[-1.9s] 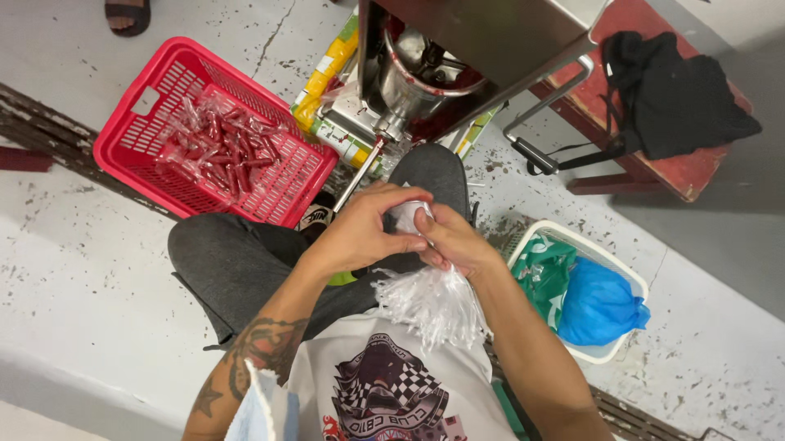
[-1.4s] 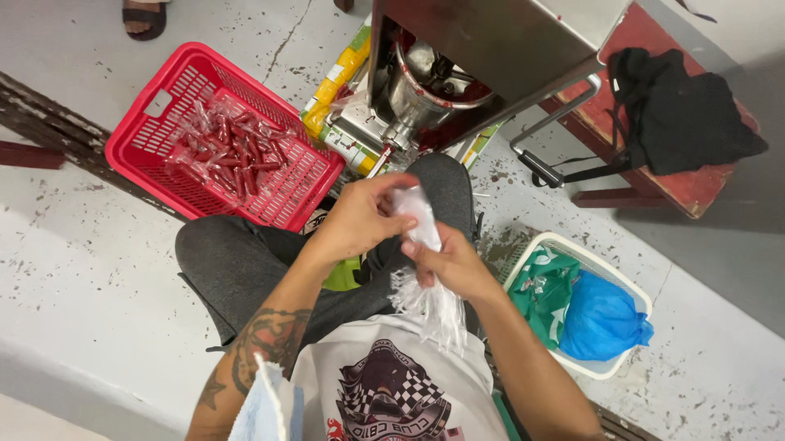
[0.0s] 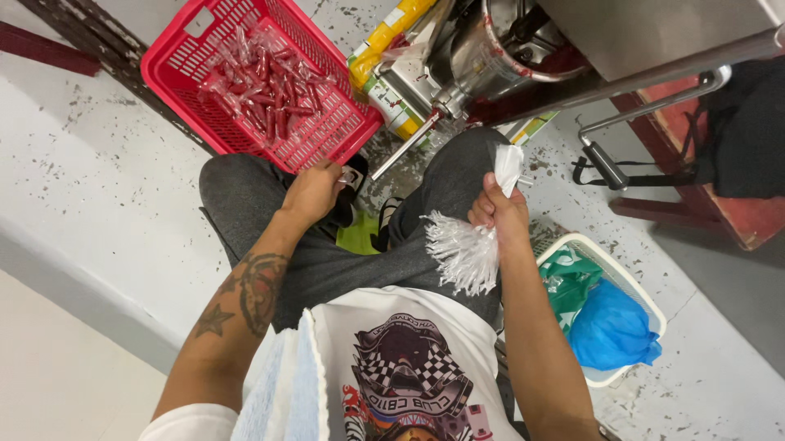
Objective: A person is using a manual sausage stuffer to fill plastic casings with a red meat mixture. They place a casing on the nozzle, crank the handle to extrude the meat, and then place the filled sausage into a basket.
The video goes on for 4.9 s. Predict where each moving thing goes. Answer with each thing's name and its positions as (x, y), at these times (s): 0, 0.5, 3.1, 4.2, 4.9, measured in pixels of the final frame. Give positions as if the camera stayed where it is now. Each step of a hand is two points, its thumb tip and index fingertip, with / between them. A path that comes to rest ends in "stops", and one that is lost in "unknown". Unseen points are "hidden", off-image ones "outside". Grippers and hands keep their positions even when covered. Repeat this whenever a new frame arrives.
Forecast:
bundle of clear plastic casings: (478, 233) (480, 230) hidden (465, 245) (449, 242)
metal crank handle with black grip: (601, 160) (601, 160) hidden (588, 185) (588, 185)
clear plastic sausage casing: (345, 179) (359, 179) (362, 193) hidden hidden
left hand: (340, 185)/(338, 178) (358, 185)/(360, 177) (379, 185)/(385, 183) (464, 214)/(453, 190) (438, 184)/(441, 173)

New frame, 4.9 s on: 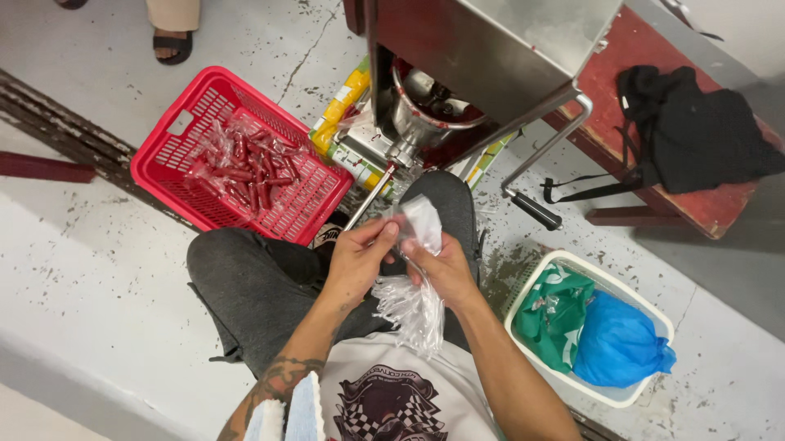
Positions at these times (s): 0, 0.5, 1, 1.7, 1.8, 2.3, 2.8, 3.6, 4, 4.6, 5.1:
bundle of clear plastic casings: (417, 279) (409, 273) (449, 279) (448, 278) (446, 278) (512, 239) (705, 115) (561, 197) (633, 150) (431, 289) (423, 279)
metal crank handle with black grip: (530, 207) (530, 207) (530, 207) (530, 207) (530, 207) (518, 207) (538, 182) (567, 146) (608, 111) (695, 38) (695, 38)
clear plastic sausage casing: (400, 227) (395, 228) (361, 248) (340, 235) (343, 235) (379, 170) (372, 197) (345, 241) (342, 244) hidden hidden
left hand: (397, 228)/(399, 218) (373, 225)/(376, 215) (333, 238)/(323, 233) (340, 238)/(334, 234) (345, 238)/(338, 234) (379, 154)/(387, 184) (374, 208)/(372, 213) (357, 225)/(362, 232) (351, 241)/(359, 234) (360, 232)/(344, 210) (402, 239)/(385, 196)
right hand: (400, 241)/(407, 248) (398, 240)/(414, 238) (438, 239)/(441, 234) (434, 260)/(435, 233) (432, 262)/(434, 232) (521, 219)/(535, 204) (764, 170)/(757, 171) (566, 147)/(567, 154) (669, 82)/(660, 102) (416, 243)/(422, 249) (411, 236)/(415, 238)

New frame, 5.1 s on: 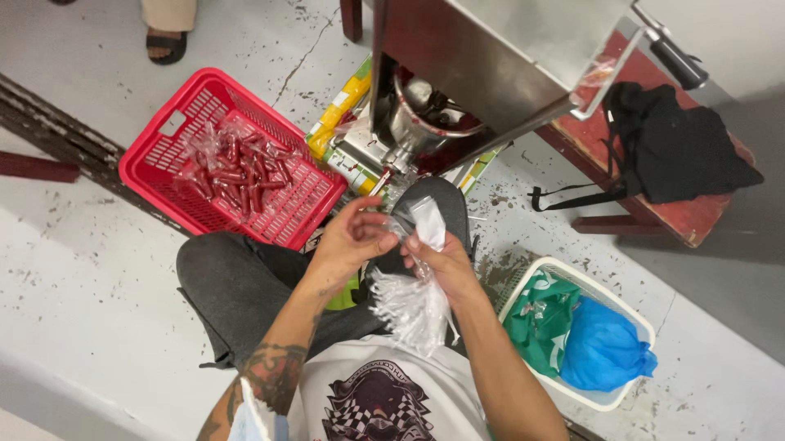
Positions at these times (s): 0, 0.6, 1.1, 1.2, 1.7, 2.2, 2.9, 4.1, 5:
bundle of clear plastic casings: (417, 282) (405, 282) (402, 276) (400, 276) (437, 265) (441, 270) (633, 123) (517, 308) (427, 292)
metal crank handle with black grip: (672, 56) (672, 56) (672, 56) (672, 56) (672, 56) (671, 55) (669, 53) (532, 264) (552, 161)
clear plastic sausage casing: hidden hidden hidden hidden (366, 275) (321, 239) (380, 181) (333, 251) hidden
left hand: (396, 242)/(380, 200) (391, 232)/(382, 235) (395, 232)/(398, 228) (391, 230)/(394, 229) (347, 245)/(332, 238) (315, 246)/(313, 240) (385, 174)/(379, 196) (345, 232)/(350, 241) (369, 228)/(358, 206)
right hand: (405, 240)/(409, 242) (388, 245)/(397, 242) (386, 232)/(387, 246) (386, 230)/(386, 240) (441, 221)/(439, 220) (432, 228)/(429, 231) (656, 90)/(690, 76) (533, 273)/(536, 256) (417, 232)/(416, 246)

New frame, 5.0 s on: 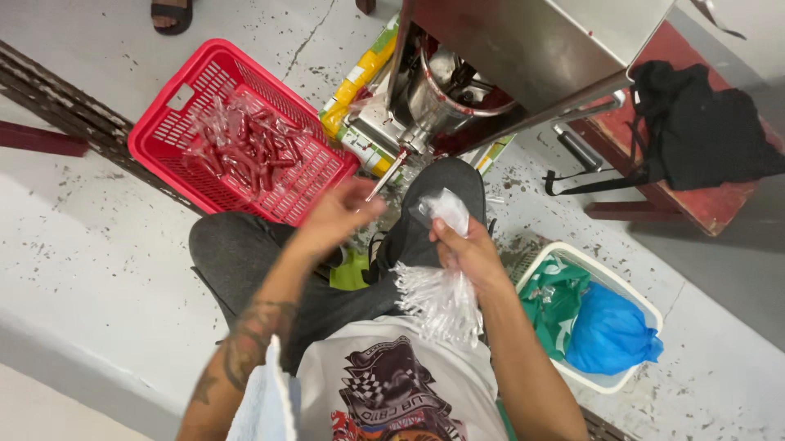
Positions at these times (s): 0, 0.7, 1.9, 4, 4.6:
bundle of clear plastic casings: (444, 276) (435, 266) (551, 203) (602, 316) (441, 272)
metal crank handle with black grip: (577, 147) (577, 147) (583, 173) (629, 257) (562, 168)
clear plastic sausage casing: hidden (399, 228) (380, 194) (353, 222) hidden
left hand: (386, 210)/(374, 187) (378, 195)/(377, 199) (380, 192)/(377, 201) (363, 224)/(370, 218) (434, 216)/(420, 216)
right hand: (436, 215)/(434, 230) (430, 215)/(432, 225) (566, 166)/(559, 170) (645, 273)/(657, 237) (416, 246)/(430, 230)

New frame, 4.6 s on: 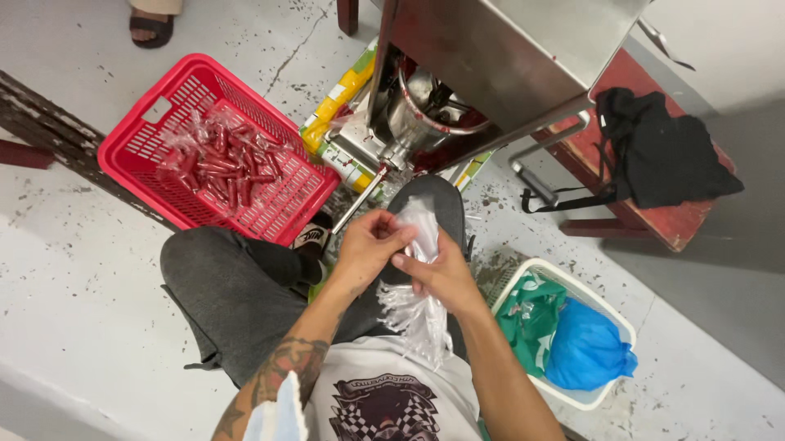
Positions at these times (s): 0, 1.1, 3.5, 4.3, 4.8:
bundle of clear plastic casings: (420, 284) (440, 264) (671, 236) (408, 283) (416, 282)
metal crank handle with black grip: (535, 184) (535, 184) (630, 97) (525, 193) (525, 193)
clear plastic sausage casing: hidden (315, 234) (327, 246) hidden hidden
left hand: (412, 229)/(399, 228) (309, 241)/(310, 229) (346, 230)/(348, 231) (405, 238)/(395, 232) (400, 230)/(403, 220)
right hand: (394, 258)/(409, 242) (435, 214)/(444, 232) (683, 243)/(696, 279) (385, 257)/(395, 242) (395, 241)/(404, 242)

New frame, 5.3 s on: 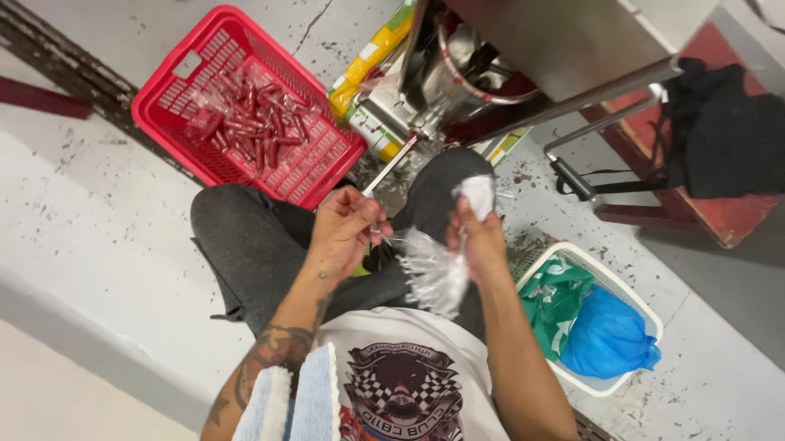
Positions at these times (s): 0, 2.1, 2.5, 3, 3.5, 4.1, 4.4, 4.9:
bundle of clear plastic casings: (449, 251) (672, 140) (630, 152) (669, 139) outside (441, 306) (424, 264) (436, 290)
metal crank handle with black grip: (569, 175) hidden hidden (705, 88) outside (563, 259) stops
clear plastic sausage casing: (384, 233) (372, 198) (356, 210) (353, 214) (363, 205) hidden hidden hidden
left hand: (376, 203)/(362, 210) (382, 184)/(386, 190) (370, 194)/(375, 203) (367, 192)/(370, 211) (372, 203)/(375, 192) (361, 204)/(362, 169) (422, 231)/(415, 198) (414, 241)/(408, 235)
right hand: (462, 192)/(456, 214) (733, 65)/(743, 51) (680, 69)/(675, 67) (715, 70)/(718, 41) outside (445, 234)/(436, 259) (404, 221)/(407, 221) (408, 266)/(405, 251)

